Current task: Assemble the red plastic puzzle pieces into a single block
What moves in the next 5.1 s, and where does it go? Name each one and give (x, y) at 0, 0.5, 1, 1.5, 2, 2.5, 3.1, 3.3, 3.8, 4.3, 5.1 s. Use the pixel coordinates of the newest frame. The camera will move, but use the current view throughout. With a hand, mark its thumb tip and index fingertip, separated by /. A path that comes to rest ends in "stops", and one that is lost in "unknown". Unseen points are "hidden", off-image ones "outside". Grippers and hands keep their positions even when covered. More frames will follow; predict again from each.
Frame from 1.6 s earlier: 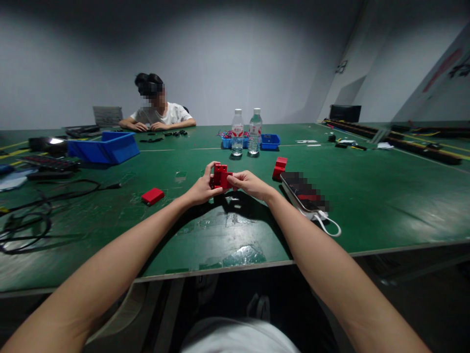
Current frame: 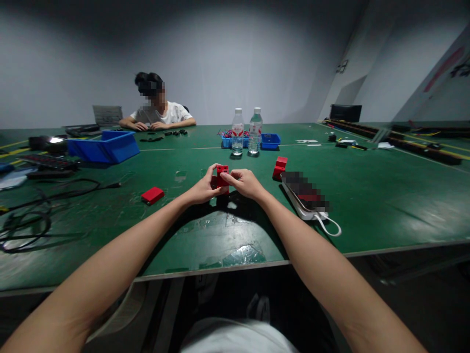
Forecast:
flat red rectangular puzzle piece: (153, 196) (153, 196) (153, 196) (153, 196) (157, 196) (167, 192) (196, 187) (206, 185) (234, 181) (239, 165) (241, 167)
left hand: (229, 189)/(223, 167) (229, 181)/(227, 170) (228, 182)/(226, 170) (229, 187)/(227, 170) (189, 171)/(171, 174) (191, 172)/(176, 179) (226, 186)/(225, 167) (230, 203)/(227, 168) (227, 200)/(225, 169) stops
right hand: (221, 176)/(231, 187) (224, 171)/(231, 187) (225, 171)/(231, 182) (224, 176)/(223, 172) (224, 176)/(224, 173) (224, 175)/(225, 173) (224, 176)/(221, 170) (225, 175)/(221, 170) (231, 187)/(226, 179) (240, 161)/(240, 162) (247, 160)/(240, 163)

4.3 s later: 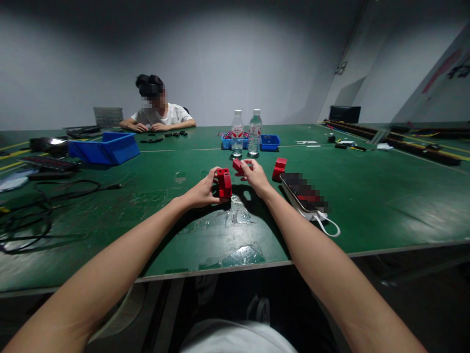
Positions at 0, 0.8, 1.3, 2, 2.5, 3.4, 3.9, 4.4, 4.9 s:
red interlocking puzzle block: (224, 185) (223, 185) (223, 184) (223, 185) (223, 184) (223, 184) (224, 184) (224, 184) (216, 178)
flat red rectangular puzzle piece: (239, 167) (241, 169) (243, 168) (240, 165) (245, 163) (247, 167) (240, 167) (237, 165) (226, 169)
left hand: (227, 201)/(224, 169) (227, 201)/(224, 169) (228, 201)/(224, 170) (227, 201)/(224, 170) (227, 201)/(223, 169) (227, 201)/(223, 169) (228, 201)/(224, 169) (228, 200)/(222, 169) (222, 191)/(217, 168)
right hand: (239, 162)/(240, 163) (246, 161)/(239, 164) (252, 154)/(240, 167) (236, 167)/(241, 161) (251, 156)/(239, 166) (257, 153)/(245, 168) (241, 158)/(239, 165) (233, 169)/(236, 162) (224, 179)/(225, 160)

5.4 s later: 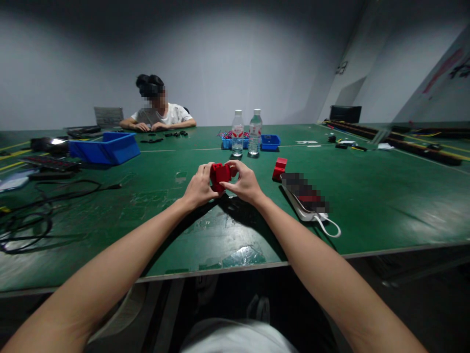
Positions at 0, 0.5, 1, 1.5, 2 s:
flat red rectangular puzzle piece: (223, 174) (232, 166) (225, 176) stops
right hand: (222, 184)/(225, 167) (224, 171)/(233, 157) (221, 174)/(226, 176) (224, 174)/(226, 174) (224, 175)/(230, 177)

